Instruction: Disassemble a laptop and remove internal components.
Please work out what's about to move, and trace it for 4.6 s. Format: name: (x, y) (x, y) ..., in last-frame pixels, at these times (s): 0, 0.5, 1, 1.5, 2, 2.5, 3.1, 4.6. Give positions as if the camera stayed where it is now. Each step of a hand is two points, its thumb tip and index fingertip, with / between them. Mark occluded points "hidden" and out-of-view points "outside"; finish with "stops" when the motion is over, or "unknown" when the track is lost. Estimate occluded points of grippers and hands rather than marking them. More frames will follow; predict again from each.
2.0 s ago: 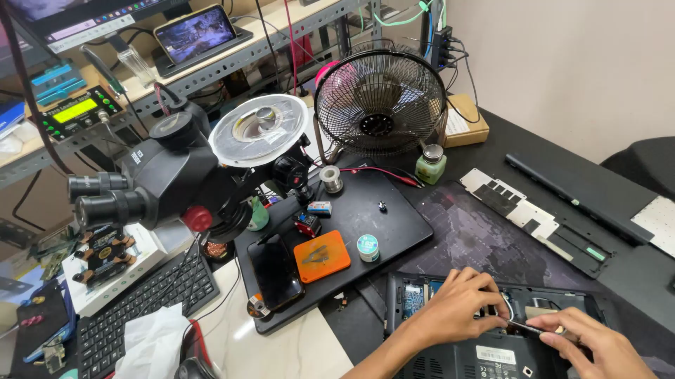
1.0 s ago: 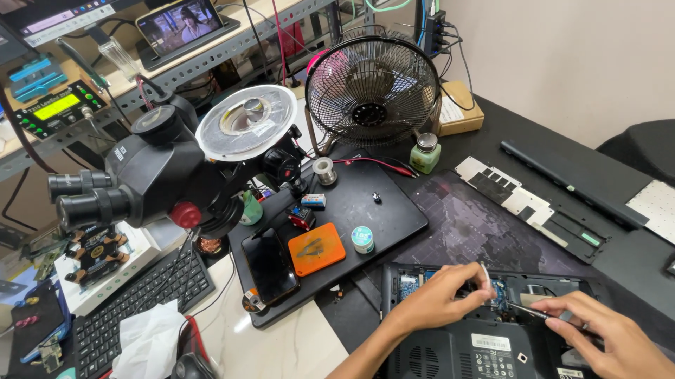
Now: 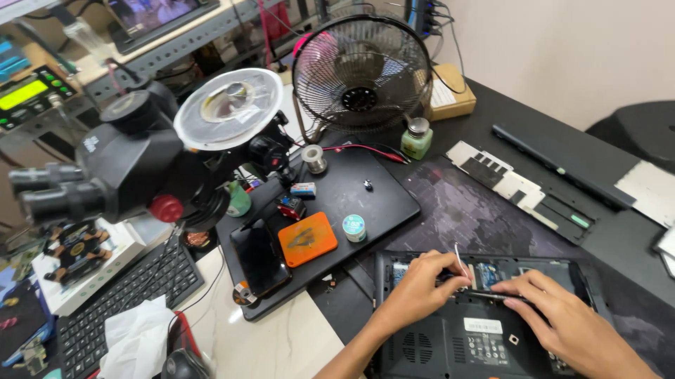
metal tweezers: (490, 296) (486, 296) (492, 292) (489, 292) (486, 293) (480, 292) (481, 284) (458, 288)
white antenna wire: (460, 262) (460, 262) (461, 263) (462, 262) (468, 268) (459, 263) (456, 262) (420, 264)
left hand: (467, 282)/(461, 278) (468, 280)/(462, 279) (466, 282)/(460, 280) (467, 281)/(462, 280) (468, 287)/(462, 285) (461, 275)/(457, 277) (455, 299)/(454, 292) (441, 278)/(439, 279)
right hand: (509, 307)/(499, 292) (499, 303)/(492, 288) (504, 302)/(495, 284) (498, 300)/(490, 283) (497, 302)/(486, 285) (493, 299)/(484, 283) (494, 292)/(486, 275) (469, 299)/(460, 282)

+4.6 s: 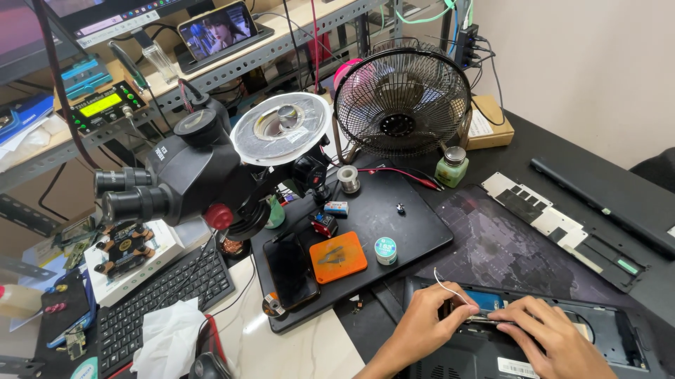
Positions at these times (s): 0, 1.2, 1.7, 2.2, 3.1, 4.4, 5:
metal tweezers: (488, 320) (482, 314) (479, 320) (478, 320) (480, 313) (481, 314) (507, 316)
white antenna wire: (451, 291) (447, 289) (445, 295) (448, 292) (445, 294) (447, 280) (468, 286)
left hand: (474, 307)/(471, 308) (453, 318)/(456, 317) (453, 323)/(452, 320) (454, 325)/(453, 319) (453, 308)/(451, 307) (447, 289)/(447, 287) (468, 305)/(470, 303)
right hand: (500, 332)/(491, 314) (498, 324)/(490, 309) (494, 326)/(489, 312) (492, 328)/(484, 312) (495, 327)/(487, 307) (502, 326)/(491, 309) (478, 320)/(479, 296)

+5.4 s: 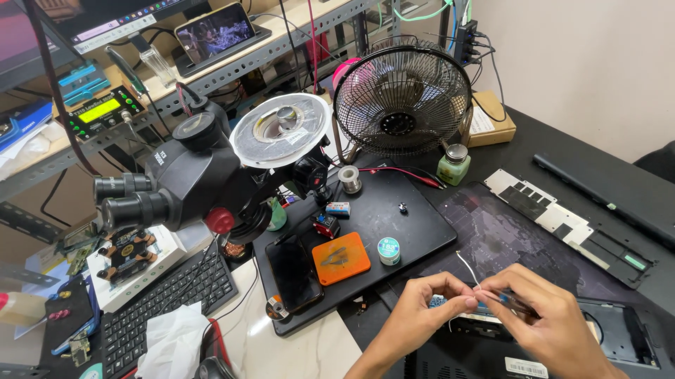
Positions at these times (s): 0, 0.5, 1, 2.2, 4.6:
black laptop: (504, 351) (504, 351) (504, 351) (531, 357) (563, 354)
metal tweezers: (513, 304) (519, 286) (518, 279) (526, 230) (521, 232)
white antenna wire: (476, 282) (481, 285) (484, 279) (511, 276) (511, 276)
left hand: (472, 303)/(472, 301) (471, 305)/(471, 303) (469, 304)/(467, 303) (404, 279)/(417, 266) (447, 324)/(444, 295)
right hand: (482, 300)/(485, 295) (490, 287)/(494, 286) (487, 279)/(494, 278) (546, 254)/(542, 230) outside

